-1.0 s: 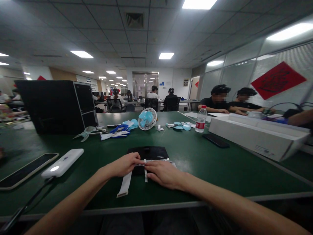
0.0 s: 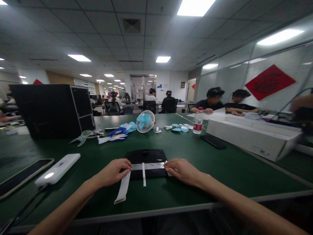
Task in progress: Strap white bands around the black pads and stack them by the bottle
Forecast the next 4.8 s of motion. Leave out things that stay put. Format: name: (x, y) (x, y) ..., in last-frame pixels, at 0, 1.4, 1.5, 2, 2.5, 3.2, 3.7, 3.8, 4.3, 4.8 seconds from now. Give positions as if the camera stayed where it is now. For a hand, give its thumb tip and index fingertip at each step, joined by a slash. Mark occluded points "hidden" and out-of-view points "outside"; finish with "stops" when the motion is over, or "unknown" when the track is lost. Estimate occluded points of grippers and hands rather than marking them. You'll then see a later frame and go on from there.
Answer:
black pad: (146, 163) (191, 142) (192, 142) (195, 145) stops
white band with strips: (144, 166) (185, 140) (187, 140) (188, 143) (190, 143) (187, 140) (180, 122) (175, 122) (168, 136) (169, 136)
left hand: (130, 170)/(134, 173) (117, 147)/(119, 146) (117, 148)/(119, 147) (117, 149)/(118, 148) (118, 149)/(120, 148) (119, 149)/(120, 148) (119, 150)/(121, 149) (120, 150)/(121, 149) (120, 150)/(121, 149) (122, 153)/(123, 152)
right hand: (167, 169)/(164, 171) (192, 136)/(193, 138) (196, 137)/(197, 139) (199, 141)/(201, 141) (198, 148)/(204, 153) (197, 142)/(196, 143) (184, 127)/(183, 127) (179, 127)/(179, 127) (171, 137)/(173, 136) (200, 141)/(202, 140)

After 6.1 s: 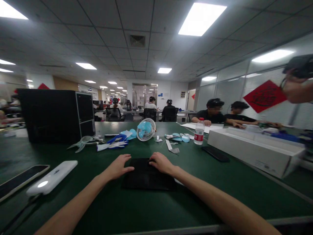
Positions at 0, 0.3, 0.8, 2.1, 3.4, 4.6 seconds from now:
white band with strips: (170, 146) (170, 146) (170, 146) (168, 134) (144, 176) (145, 177)
left hand: (134, 168)/(132, 157) (136, 171)/(134, 158) (135, 171)/(134, 158) (131, 154)/(130, 148) (131, 176)/(128, 179) (131, 179)/(146, 178)
right hand: (150, 163)/(150, 161) (155, 154)/(154, 153) (172, 151)/(174, 151) (182, 139)/(181, 141) (167, 174)/(170, 176) (163, 172)/(163, 173)

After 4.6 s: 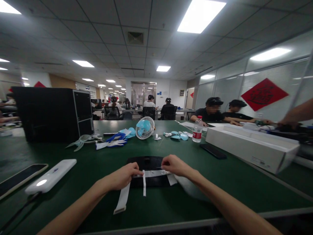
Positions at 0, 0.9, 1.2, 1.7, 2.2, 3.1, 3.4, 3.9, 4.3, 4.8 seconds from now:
left hand: (131, 176)/(145, 176) (130, 176)/(144, 176) (130, 176)/(144, 176) (130, 177)/(145, 176) (131, 176)/(145, 176) (137, 176)/(144, 177) (135, 176)/(139, 179) (132, 176)/(134, 180) (133, 175)/(135, 179) (130, 165)/(132, 167)
right hand: (162, 169)/(162, 170) (151, 189)/(142, 186) (151, 191)/(142, 187) (150, 194)/(142, 191) (149, 190)/(141, 186) (146, 188)/(141, 177) (156, 181)/(152, 178) (166, 175)/(164, 177) (169, 171)/(167, 173) (154, 162)/(150, 159)

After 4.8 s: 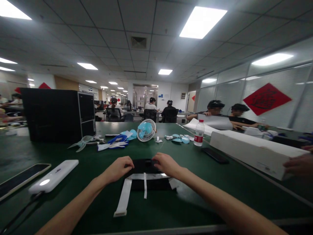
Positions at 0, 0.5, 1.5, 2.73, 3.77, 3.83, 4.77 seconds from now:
black pad: (148, 174) (148, 175) (196, 159) (201, 159) (201, 159) (201, 159) (191, 151)
white band with strips: (145, 176) (145, 177) (188, 156) (190, 155) (171, 144) (171, 145) (173, 147)
left hand: (132, 167)/(134, 170) (121, 159)/(123, 161) (123, 162)/(124, 164) (124, 163)/(124, 164) (124, 165)/(125, 166) stops
right hand: (155, 165)/(152, 162) (150, 163)/(148, 161) (200, 154)/(200, 155) (197, 163)/(201, 165) (175, 145)/(173, 145) (174, 147)/(172, 147) unknown

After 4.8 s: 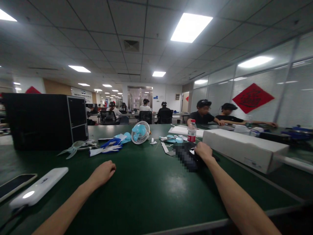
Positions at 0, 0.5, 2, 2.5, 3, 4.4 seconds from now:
black pad: (179, 151) (173, 147) (135, 182) (136, 182) (137, 181) (135, 179)
white band with strips: (166, 148) hidden (164, 148) (165, 148) (165, 147) (132, 154)
left hand: (115, 171)/(116, 171) (110, 169)/(110, 166) (121, 180)/(124, 166) (122, 180)/(124, 166) (123, 179)/(125, 165) (116, 153)/(118, 151)

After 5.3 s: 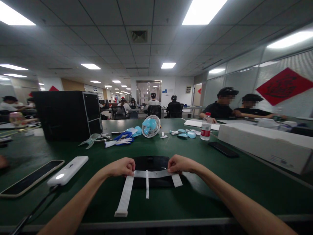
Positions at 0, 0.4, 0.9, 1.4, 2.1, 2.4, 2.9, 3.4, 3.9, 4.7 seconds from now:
left hand: (134, 175)/(134, 172) (134, 176)/(135, 173) (134, 175)/(145, 176) (134, 176)/(146, 176) (136, 176)/(146, 176) (136, 176)/(147, 175) (137, 177)/(148, 176) (134, 177)/(141, 178) (134, 178)/(137, 177) (125, 156)/(126, 158)
right hand: (170, 171)/(170, 172) (170, 172)/(170, 172) (169, 173)/(170, 171) (155, 177)/(144, 178) (154, 191)/(144, 188) (153, 196)/(144, 194) (153, 187)/(143, 183) (166, 181)/(160, 180) (171, 177)/(168, 179) (150, 162)/(148, 159)

